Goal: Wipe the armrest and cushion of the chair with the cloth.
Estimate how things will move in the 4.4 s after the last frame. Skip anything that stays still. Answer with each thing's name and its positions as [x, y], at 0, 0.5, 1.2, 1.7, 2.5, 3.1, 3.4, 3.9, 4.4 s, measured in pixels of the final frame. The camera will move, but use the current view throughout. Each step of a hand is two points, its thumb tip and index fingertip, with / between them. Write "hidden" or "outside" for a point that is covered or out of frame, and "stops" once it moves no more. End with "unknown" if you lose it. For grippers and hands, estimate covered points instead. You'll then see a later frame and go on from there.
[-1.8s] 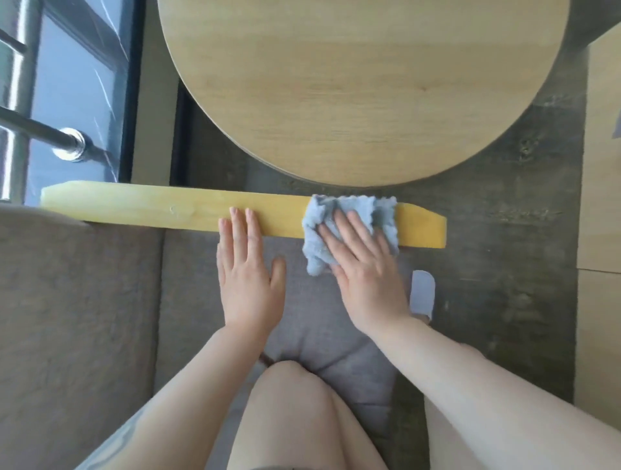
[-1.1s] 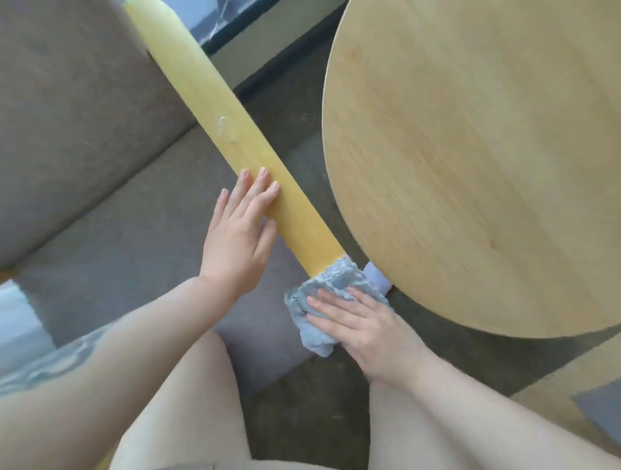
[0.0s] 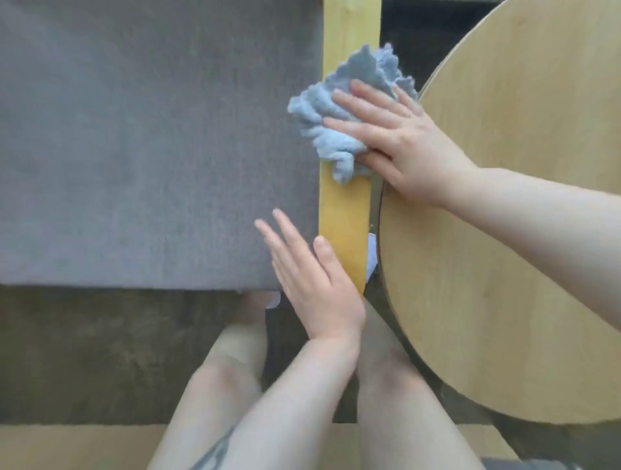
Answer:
light blue cloth: [351, 109] [325, 183] [313, 187] [368, 93] outside outside outside [357, 213] [353, 271]
left hand: [315, 241]/[283, 214] [292, 275]/[268, 272] [321, 258]/[289, 240] [358, 236]/[346, 189] [372, 211]/[354, 170] [370, 218]/[355, 169] [369, 212]/[355, 165] [330, 210]/[350, 164] [346, 247]/[376, 208]
right hand: [359, 144]/[331, 112] [336, 220]/[299, 195] [328, 221]/[294, 196] [359, 132]/[346, 83] [321, 27]/outside outside [355, 16]/outside [350, 252]/[357, 203] [307, 269]/[334, 244]

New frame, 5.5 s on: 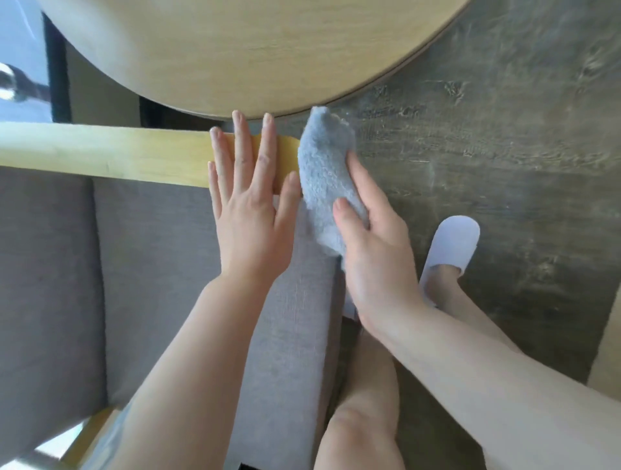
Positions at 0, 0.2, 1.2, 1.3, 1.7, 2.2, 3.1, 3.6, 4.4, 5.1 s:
light blue cloth: [328, 179] [296, 200] [152, 182] [227, 198] [259, 208] [152, 199] [131, 198] [49, 185] [18, 174] [101, 164]
left hand: [288, 167]/[267, 116] [199, 175]/[165, 141] [311, 130]/[266, 161] [317, 137]/[281, 166] [349, 134]/[299, 158] [319, 132]/[276, 164] [236, 126]/[190, 141] [208, 133]/[162, 142] [146, 142]/[125, 158] unknown
right hand: [340, 196]/[345, 146] [314, 221]/[283, 224] [169, 166]/[161, 191] [242, 184]/[240, 210] [302, 197]/[288, 189] [175, 219]/[186, 190] [147, 198]/[164, 193] [59, 190]/[77, 174] [69, 176]/[50, 188] unknown

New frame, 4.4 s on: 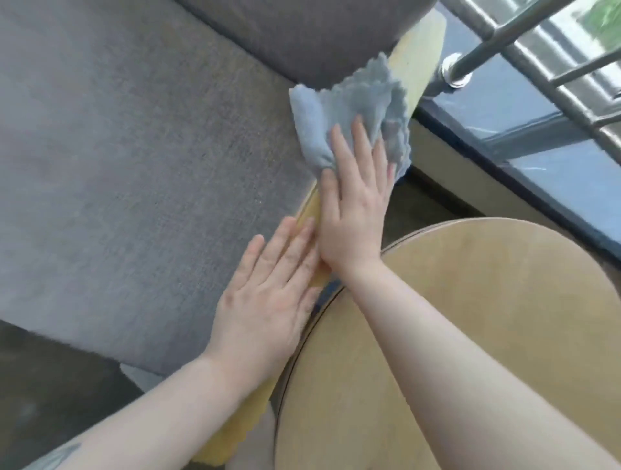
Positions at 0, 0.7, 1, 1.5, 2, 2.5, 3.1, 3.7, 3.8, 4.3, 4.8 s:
light blue cloth: [353, 118] [317, 228] [301, 276] [274, 357] [242, 441] outside [249, 387] [140, 278] [196, 302] [160, 209] [276, 198]

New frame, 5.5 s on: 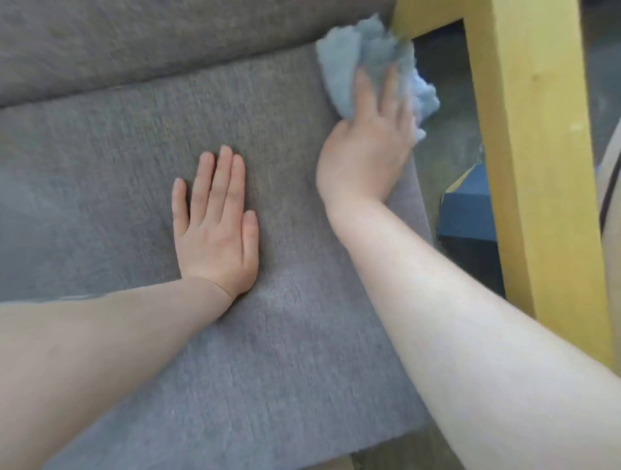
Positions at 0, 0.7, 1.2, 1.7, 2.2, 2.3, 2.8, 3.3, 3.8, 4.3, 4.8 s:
light blue cloth: [374, 78] [219, 154] [397, 233] [211, 413] [101, 377] [73, 426] [1, 361] outside [204, 394] [243, 258] outside
left hand: [244, 208]/[228, 155] [255, 191]/[223, 141] [243, 209]/[223, 154] [147, 391]/[134, 340] outside/[12, 465] outside outside [39, 338]/outside [47, 339]/outside [60, 446]/[8, 435] outside
right hand: [348, 126]/[347, 71] [268, 186]/[243, 154] [353, 269]/[377, 245] [236, 449]/[197, 435] [136, 413]/[106, 386] outside/[74, 436] [54, 359]/[7, 345] outside [230, 369]/[194, 385] [256, 315]/[247, 270] outside

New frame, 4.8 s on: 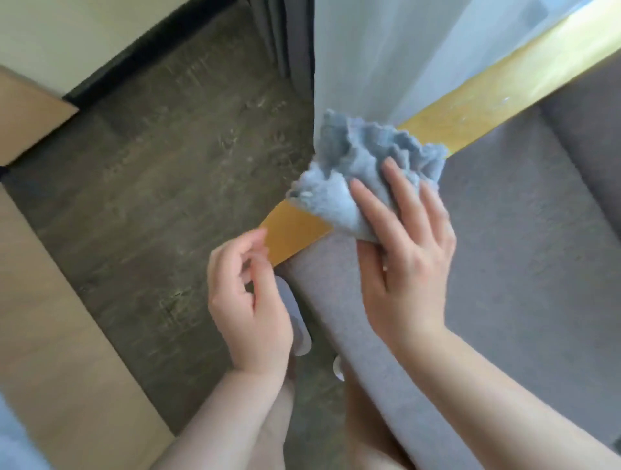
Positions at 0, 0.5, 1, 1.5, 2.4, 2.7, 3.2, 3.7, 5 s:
light blue cloth: [367, 176] [272, 218] [441, 91] [433, 78] outside outside [580, 58] [556, 112] [415, 289]
left hand: [254, 257]/[265, 233] [227, 217]/[223, 191] [323, 153]/[327, 140] [413, 133]/[403, 117] [436, 136]/[444, 90] [437, 135]/[446, 87] [439, 137]/[447, 91] [435, 136]/[445, 90] [378, 273]/[404, 235]
right hand: [374, 229]/[361, 182] [289, 258]/[264, 236] [426, 146]/[424, 107] [441, 129]/[434, 82] outside outside outside/[609, 66] [595, 122]/[579, 115] [377, 315]/[395, 288]

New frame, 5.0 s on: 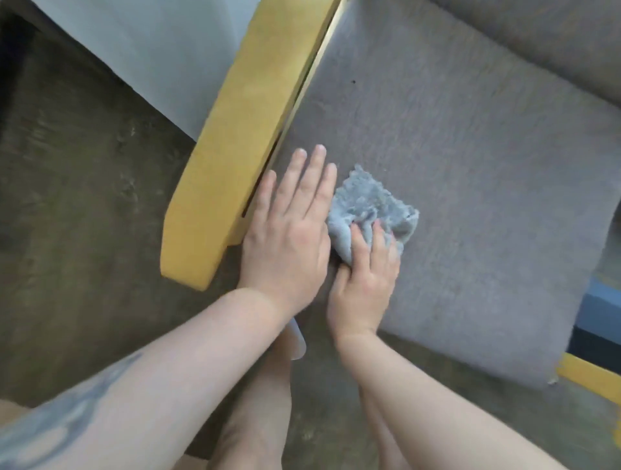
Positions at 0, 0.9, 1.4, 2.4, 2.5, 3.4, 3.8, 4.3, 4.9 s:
light blue cloth: [371, 215] [233, 80] [267, 112] outside outside [281, 74] [255, 130] [218, 202] [212, 205]
left hand: [319, 222]/[321, 170] [219, 283]/[234, 231] [311, 62]/[342, 15] outside outside outside [315, 33]/outside [291, 80]/[316, 9] [282, 104]/[296, 37]
right hand: [351, 261]/[352, 226] [278, 125]/[250, 90] [227, 161]/[284, 100] outside outside [271, 85]/[310, 87] [229, 138]/[275, 151] [180, 181]/[247, 197] [197, 230]/[246, 213]

